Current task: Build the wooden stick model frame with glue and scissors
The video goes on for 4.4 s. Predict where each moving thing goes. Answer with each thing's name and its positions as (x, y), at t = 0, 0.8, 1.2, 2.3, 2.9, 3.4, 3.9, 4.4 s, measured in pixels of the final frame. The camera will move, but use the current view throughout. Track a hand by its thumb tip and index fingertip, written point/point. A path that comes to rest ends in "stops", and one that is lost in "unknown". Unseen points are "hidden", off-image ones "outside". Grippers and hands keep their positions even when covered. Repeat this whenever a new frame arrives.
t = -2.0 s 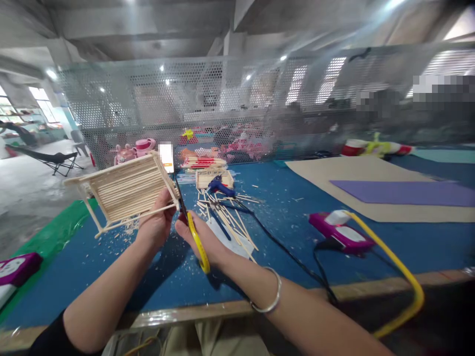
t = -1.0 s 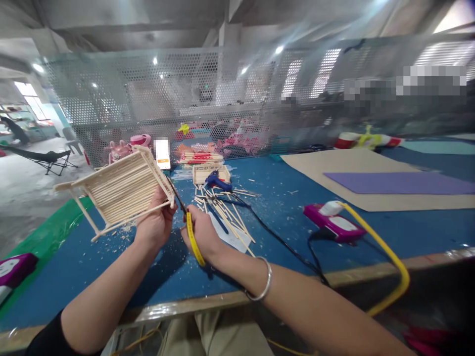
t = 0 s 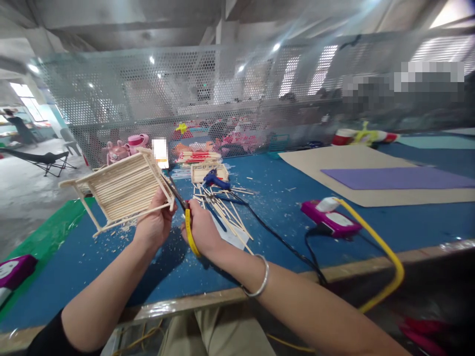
wooden stick model frame: (123, 191) (133, 192) (138, 190) (127, 188) (134, 189) (154, 193) (147, 197) (126, 190)
scissors with yellow and red handles: (186, 211) (188, 210) (190, 204) (183, 213) (187, 203) (213, 186) (214, 187) (182, 210)
left hand: (172, 189)/(168, 191) (177, 191)/(172, 195) (174, 190)/(172, 193) (166, 186)/(168, 190) (173, 189)/(173, 193) (186, 201)/(181, 197) (181, 197)/(180, 197) (165, 187)/(163, 189)
right hand: (184, 225)/(185, 216) (183, 221)/(184, 217) (183, 222)/(182, 211) (178, 230)/(180, 214) (185, 216)/(186, 211) (186, 197)/(194, 196) (184, 198)/(193, 193) (166, 219)/(172, 220)

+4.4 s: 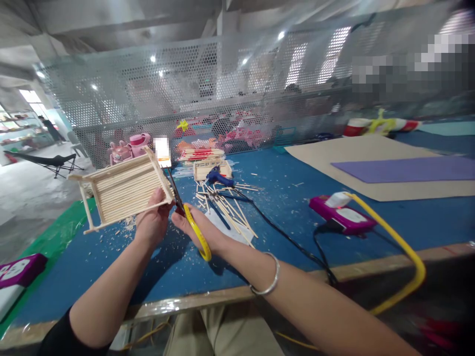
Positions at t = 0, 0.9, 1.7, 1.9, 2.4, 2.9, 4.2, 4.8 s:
left hand: (165, 186)/(164, 188) (158, 181)/(159, 186) (169, 186)/(166, 188) (168, 186)/(165, 186) (174, 189)/(170, 189) (174, 188)/(174, 190) (165, 185)/(163, 186) (167, 186)/(166, 188)
right hand: (167, 218)/(174, 219) (164, 222)/(175, 223) (184, 229)/(188, 220) (185, 227)/(188, 220) (187, 226)/(187, 217) (185, 225)/(187, 212) unknown

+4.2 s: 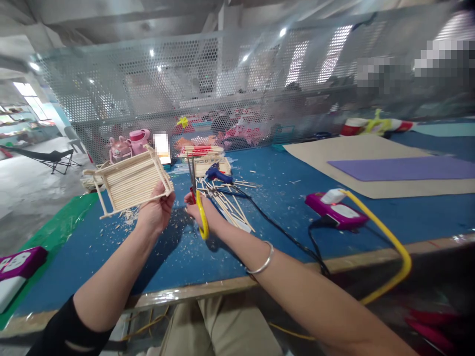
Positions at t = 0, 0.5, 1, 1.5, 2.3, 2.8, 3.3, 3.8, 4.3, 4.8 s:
scissors with yellow and red handles: hidden (185, 201) (188, 201) (186, 201) (184, 202) (185, 204) (185, 204) (188, 202) (195, 197) (185, 203)
left hand: (165, 180)/(163, 181) (167, 181)/(167, 183) (171, 182)/(169, 185) (166, 179)/(165, 182) (164, 181)/(164, 179) (166, 181)/(166, 183) (165, 179)/(163, 183) (171, 181)/(173, 185) (166, 178)/(164, 183) (166, 181)/(166, 183)

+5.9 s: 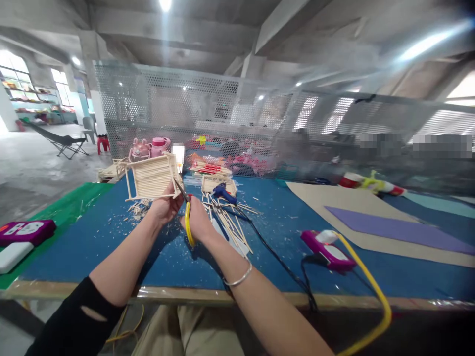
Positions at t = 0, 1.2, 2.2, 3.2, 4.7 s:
wooden stick model frame: (152, 178) (156, 181) (158, 181) (163, 181) hidden
scissors with yellow and red handles: (187, 202) (192, 207) (193, 205) (204, 201) (199, 200)
left hand: (177, 182)/(177, 184) (181, 184)/(181, 191) (185, 186)/(185, 192) (188, 189)/(186, 190) (197, 198)/(187, 185)
right hand: (184, 217)/(184, 203) (192, 216)/(190, 207) (194, 211)/(194, 204) (191, 208)/(190, 206) (202, 203)/(200, 199)

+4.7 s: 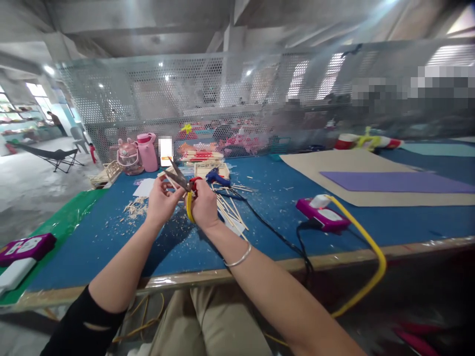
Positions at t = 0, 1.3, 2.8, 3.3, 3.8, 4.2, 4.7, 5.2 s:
wooden stick model frame: hidden (178, 179) (176, 187) (177, 183) (167, 176) (158, 169) (142, 169) (144, 168)
scissors with yellow and red handles: (188, 189) (217, 178) hidden hidden hidden (204, 181) (186, 194) (184, 191)
left hand: (185, 187)/(174, 176) (158, 179)/(157, 168) (140, 175)/(144, 175) (134, 168)/(138, 176) (182, 191)/(181, 185) (176, 169)/(183, 174) (164, 168)/(163, 174) (169, 169)/(170, 176)
right hand: (191, 191)/(188, 187) (203, 183)/(204, 183) unknown

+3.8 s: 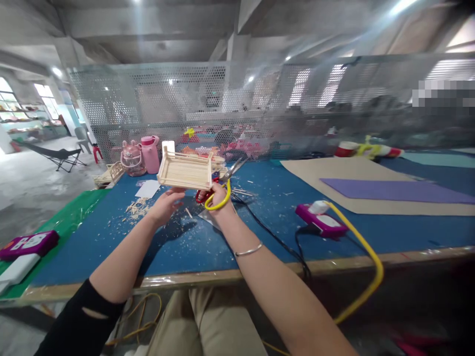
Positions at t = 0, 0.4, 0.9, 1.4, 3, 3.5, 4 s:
wooden stick model frame: (170, 178) (162, 171) (146, 170) (148, 170) (142, 170) stops
scissors with yellow and red handles: hidden (206, 183) (187, 196) (186, 193) (187, 194) (182, 197) (181, 195)
left hand: (184, 193)/(183, 187) (179, 172)/(185, 177) (167, 170)/(166, 176) (172, 172)/(172, 178) (163, 167)/(166, 175) (165, 169)/(169, 175) (166, 172)/(170, 173)

